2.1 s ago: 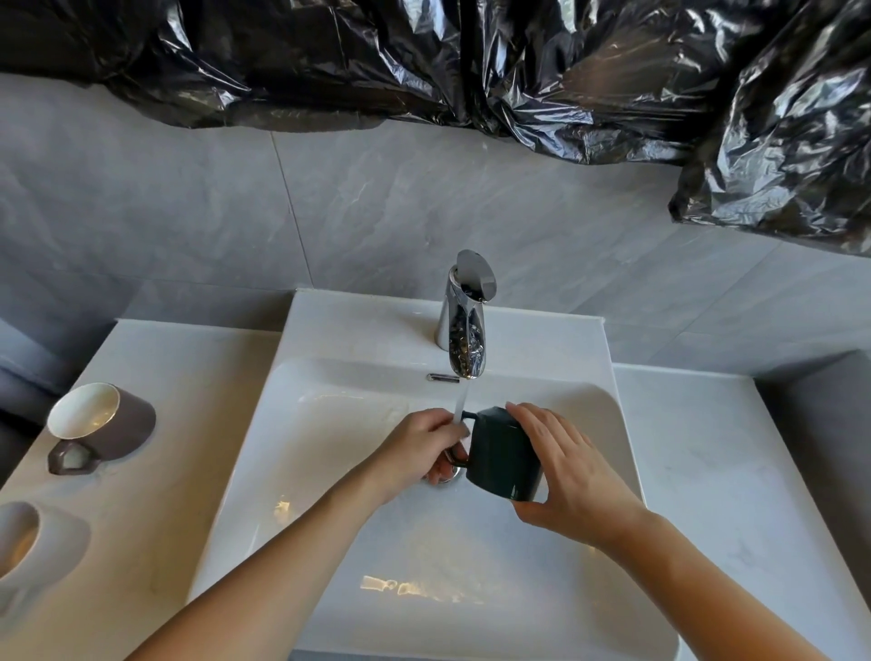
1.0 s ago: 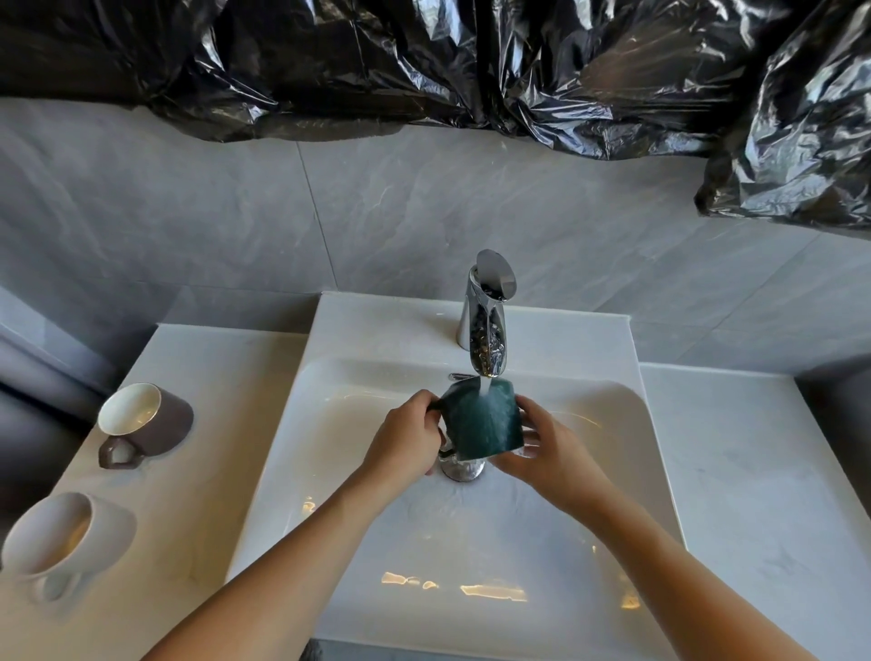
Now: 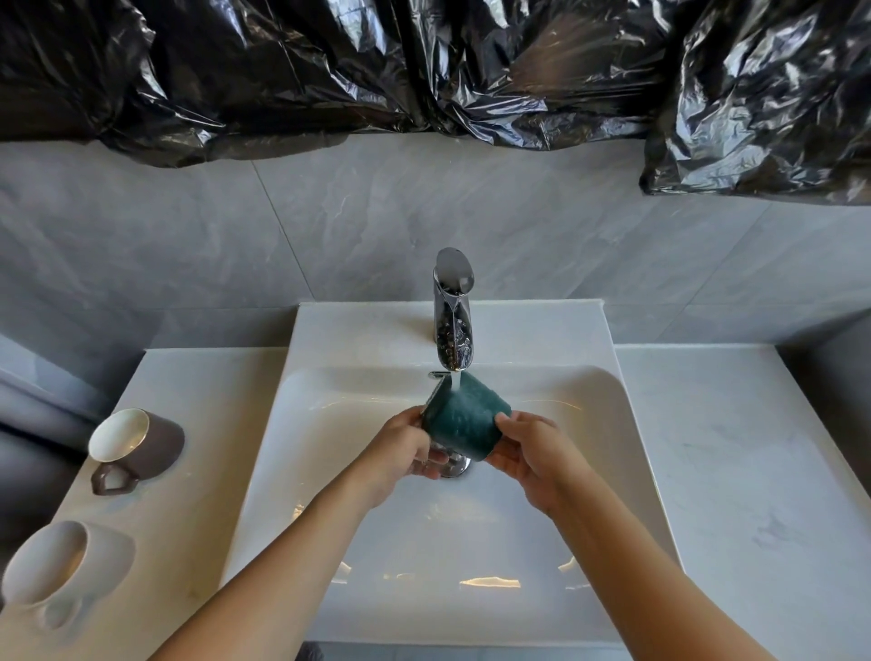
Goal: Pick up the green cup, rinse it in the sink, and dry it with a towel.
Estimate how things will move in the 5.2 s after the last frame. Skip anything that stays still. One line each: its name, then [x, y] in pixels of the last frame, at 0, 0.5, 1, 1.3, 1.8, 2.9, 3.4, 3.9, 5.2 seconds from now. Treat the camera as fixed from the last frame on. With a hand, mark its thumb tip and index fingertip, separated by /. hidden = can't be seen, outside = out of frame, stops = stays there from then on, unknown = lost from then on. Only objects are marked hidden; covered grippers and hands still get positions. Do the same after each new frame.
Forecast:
dark green mug: [465, 416] [459, 425] [464, 432] [456, 430] [460, 432] [456, 423] [463, 429] [469, 441] [427, 514]
chrome faucet lever: [455, 270] [455, 270] [455, 270] [455, 270] [455, 270] [457, 277] [457, 278] [458, 285] [430, 364]
left hand: [428, 453]/[451, 426] [459, 417]/[453, 399] [471, 469]/[463, 392] [469, 472]/[447, 388] [474, 471]/[461, 403] [431, 359]/[454, 300] [429, 370]/[455, 304] [436, 368]/[457, 298] [416, 556]/[414, 484]
right hand: [495, 422]/[487, 426] [488, 444]/[482, 443] [482, 419]/[483, 436] [472, 413]/[465, 436] [465, 420]/[451, 436] [464, 410]/[453, 424] [474, 415]/[460, 425] [481, 431]/[469, 444] [478, 507]/[466, 522]

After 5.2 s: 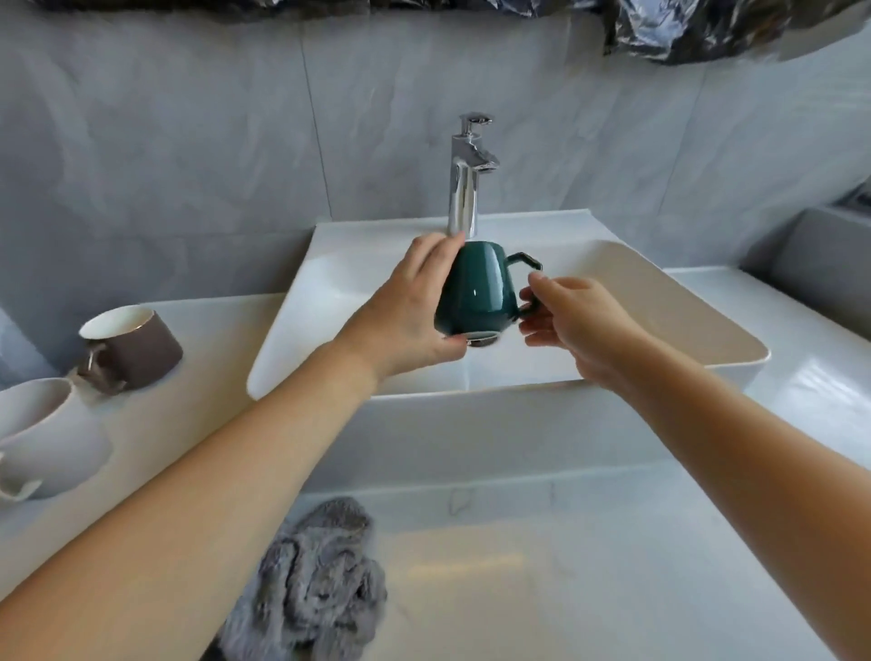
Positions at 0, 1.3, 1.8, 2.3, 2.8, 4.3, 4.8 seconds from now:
dark green mug: [478, 290] [490, 286] [481, 274] [490, 276] [499, 303] [504, 289] [503, 285]
gray fluffy towel: [310, 589] [310, 589] [310, 589] [310, 589] [310, 589] [414, 392] [425, 402]
left hand: [470, 341]/[465, 241] [462, 329]/[470, 261] [444, 317]/[436, 299] [443, 323]/[454, 287] [387, 350]/[426, 334] [404, 320]/[389, 301] [457, 327]/[474, 301]
right hand: [528, 275]/[517, 301] [532, 273]/[533, 315] [491, 310]/[521, 343] [508, 321]/[552, 344] [514, 343]/[544, 363] [530, 318]/[563, 340] [527, 320]/[562, 345]

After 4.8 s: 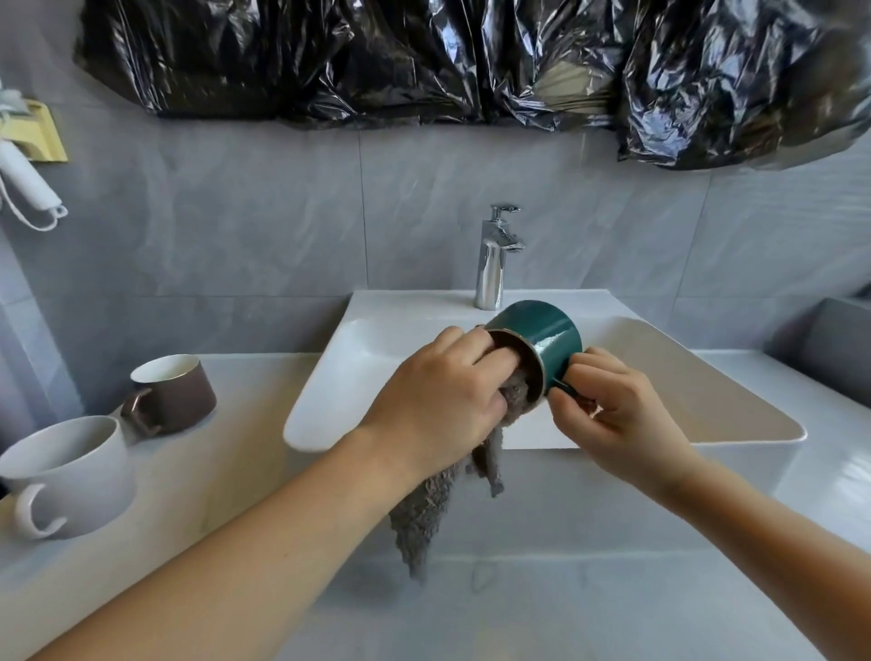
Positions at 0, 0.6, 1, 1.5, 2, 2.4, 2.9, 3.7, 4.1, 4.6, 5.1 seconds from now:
dark green mug: [532, 349] [588, 335] [586, 337] [616, 349] [600, 345] [630, 349] [634, 347] [632, 350] [629, 355] [624, 357] [619, 363]
gray fluffy towel: [449, 463] [497, 470] [592, 348] [595, 406] [602, 348] [629, 357] [653, 406] [655, 404] [661, 401] [630, 414] [519, 436]
left hand: [488, 385]/[504, 363] [531, 395]/[587, 365] [536, 360]/[542, 368] [577, 390]/[602, 377] [545, 392]/[575, 382] [598, 391]/[637, 373] [629, 408]/[655, 397] [631, 417]/[653, 403] [637, 417]/[654, 407] [607, 411]/[625, 411] [581, 390]/[620, 386]
right hand: [555, 383]/[589, 409] [621, 364]/[651, 389] [609, 378]/[630, 408] [646, 375]/[681, 396] [634, 332]/[604, 337] [651, 342]/[623, 337] [665, 333]/[633, 334] [651, 339]/[638, 340] [645, 341]/[629, 344] [643, 340]/[628, 345] [635, 344]/[621, 349]

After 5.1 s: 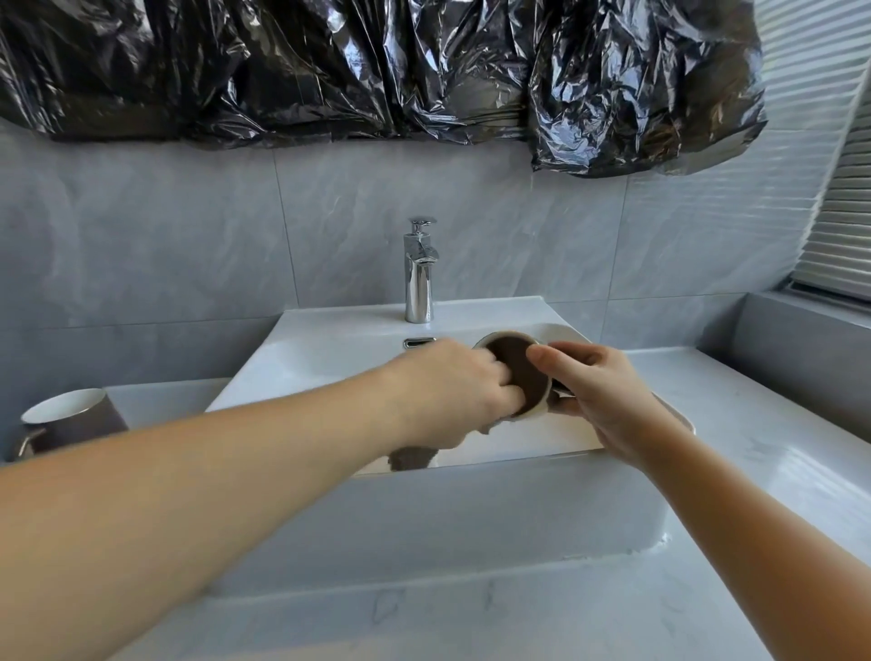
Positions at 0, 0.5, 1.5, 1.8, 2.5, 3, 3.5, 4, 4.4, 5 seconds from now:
dark green mug: [517, 373] [517, 356] [534, 351] [537, 350] [527, 367] [522, 367] [526, 356] [541, 352] [538, 356] [530, 369]
gray fluffy towel: [415, 455] [543, 406] [501, 425] [492, 427] [522, 424] [525, 425] [534, 419] [543, 426] [531, 428] [481, 432]
left hand: [481, 403]/[520, 396] [521, 397]/[531, 378] [503, 392]/[522, 378] [524, 385]/[546, 378] [499, 430]/[516, 409] [516, 418]/[534, 412] [513, 404]/[530, 386] [518, 409]/[557, 386] [519, 425]/[558, 394] [446, 405]/[521, 383]
right hand: [530, 353]/[520, 359] [539, 340]/[525, 353] [551, 335]/[539, 352] [555, 341]/[544, 349] [539, 354]/[531, 360] [536, 352]/[531, 360] [538, 339]/[526, 334] [554, 330]/[546, 318] [545, 336]/[548, 324] [533, 346]/[527, 336]

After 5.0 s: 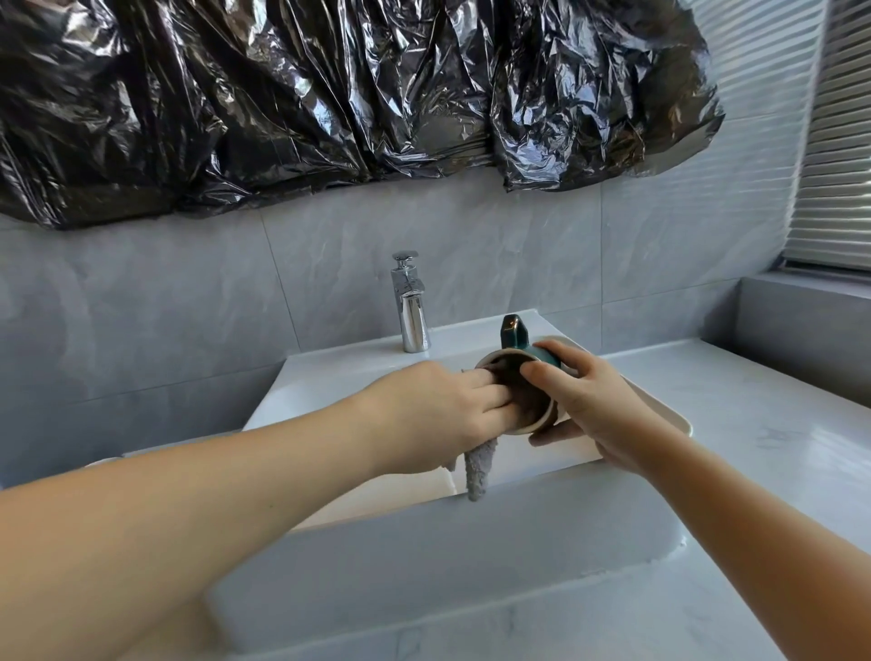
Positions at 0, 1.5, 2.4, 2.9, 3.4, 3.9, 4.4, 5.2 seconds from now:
dark green mug: [521, 388] [518, 392] [518, 393] [515, 389] [470, 359] [456, 378] [447, 391] [450, 397]
gray fluffy towel: [480, 457] [497, 453] [458, 446] [472, 445] [358, 370] [397, 457] [361, 446] [360, 445]
left hand: [444, 434]/[514, 403] [469, 455]/[508, 417] [444, 388]/[470, 402] [450, 397]/[481, 404] [333, 377]/[349, 323] [379, 410]/[378, 398] [365, 365]/[404, 330] [389, 376]/[406, 348]
right hand: [519, 365]/[514, 356] [511, 384]/[509, 380] [515, 371]/[512, 379] [518, 368]/[513, 377] [495, 326]/[484, 348] [477, 349]/[466, 364] [461, 368]/[447, 367] [463, 363]/[456, 378]

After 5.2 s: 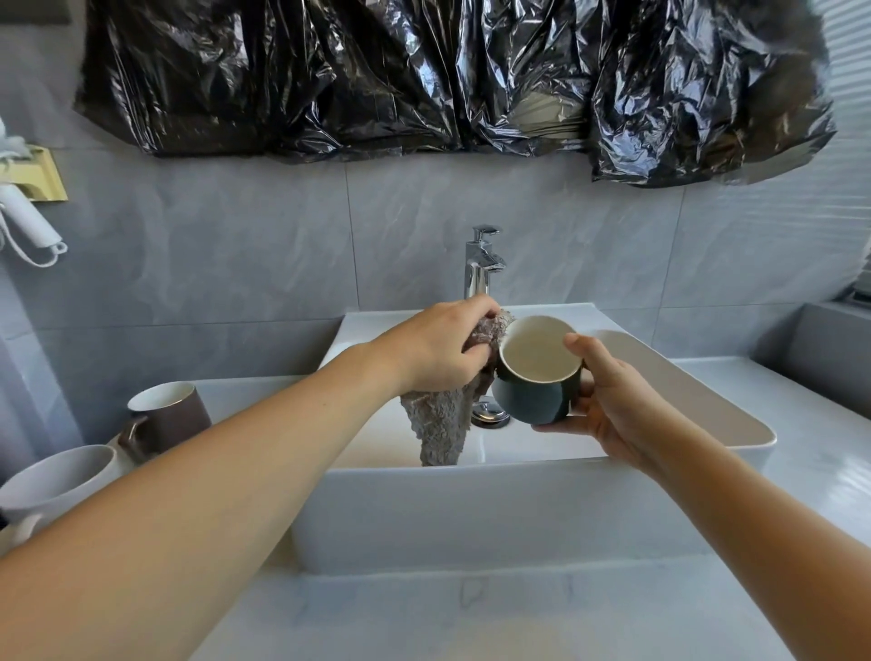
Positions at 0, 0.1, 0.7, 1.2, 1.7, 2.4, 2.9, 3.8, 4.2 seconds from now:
dark green mug: [536, 371] [542, 368] [584, 341] [578, 348] [603, 337] [609, 334] [598, 338] [600, 340] [590, 349]
gray fluffy towel: [446, 402] [449, 407] [502, 380] [489, 386] [554, 376] [545, 381] [552, 362] [547, 322] [536, 362]
left hand: [485, 342]/[502, 317] [492, 342]/[507, 316] [535, 325]/[529, 310] [521, 342]/[527, 294] [554, 387]/[556, 356] [548, 361]/[546, 322] [528, 375]/[552, 339] [555, 334]/[553, 289] [541, 377]/[546, 377]
right hand: [557, 340]/[543, 354] [565, 336]/[551, 351] [563, 334]/[575, 318] [581, 322]/[566, 331] [612, 309]/[587, 325] [620, 308]/[591, 322] [605, 310]/[583, 330] [581, 331]/[579, 321] [579, 326]/[582, 328]

